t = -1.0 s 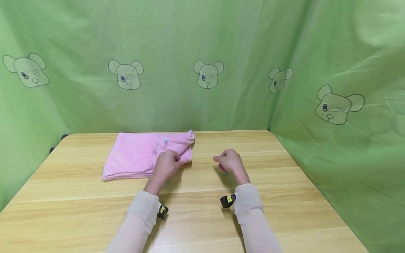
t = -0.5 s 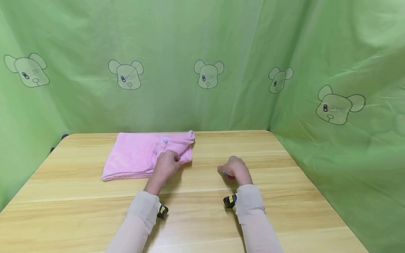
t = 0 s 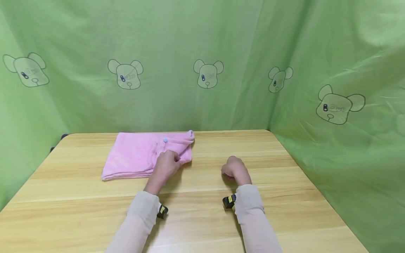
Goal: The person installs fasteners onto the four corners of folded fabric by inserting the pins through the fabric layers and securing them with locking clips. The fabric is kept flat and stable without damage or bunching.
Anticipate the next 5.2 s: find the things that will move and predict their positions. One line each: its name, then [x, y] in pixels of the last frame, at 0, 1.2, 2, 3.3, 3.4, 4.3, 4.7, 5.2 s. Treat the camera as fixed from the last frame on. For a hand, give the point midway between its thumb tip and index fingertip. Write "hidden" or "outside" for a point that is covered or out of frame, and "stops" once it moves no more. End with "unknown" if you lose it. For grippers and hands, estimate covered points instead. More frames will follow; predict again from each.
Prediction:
right hand: [235, 173] [208, 166] [195, 165] stops

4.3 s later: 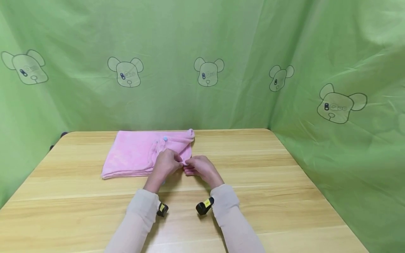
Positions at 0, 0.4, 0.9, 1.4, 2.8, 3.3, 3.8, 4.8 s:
light blue locking clip: [163, 182] [163, 182] [163, 182] [163, 182] [169, 161] [172, 158] [182, 152] [183, 156]
left hand: [193, 164] [193, 164] [193, 165] [179, 172] [180, 167] [185, 161] [194, 152] [195, 155]

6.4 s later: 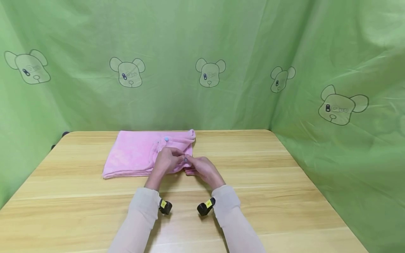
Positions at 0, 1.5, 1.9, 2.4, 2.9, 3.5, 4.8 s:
round light blue fastener: [166, 138] [166, 138] [166, 138] [166, 138] [166, 138] [170, 143] [179, 146]
left hand: [195, 156] [196, 162] [197, 164] [177, 143] [172, 147] [174, 154] [183, 159]

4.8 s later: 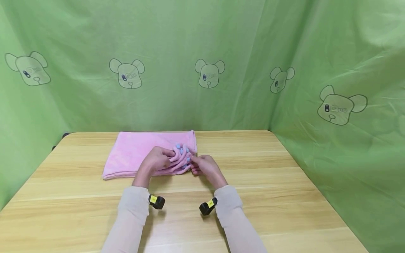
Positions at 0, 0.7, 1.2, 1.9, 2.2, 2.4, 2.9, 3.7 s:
round light blue fastener: [179, 146] [185, 149] [186, 155] [187, 158] [188, 158] [188, 159] [190, 160] hidden
left hand: [182, 159] [187, 154] [196, 155] [199, 158] [199, 158] [199, 157] [202, 159] unknown

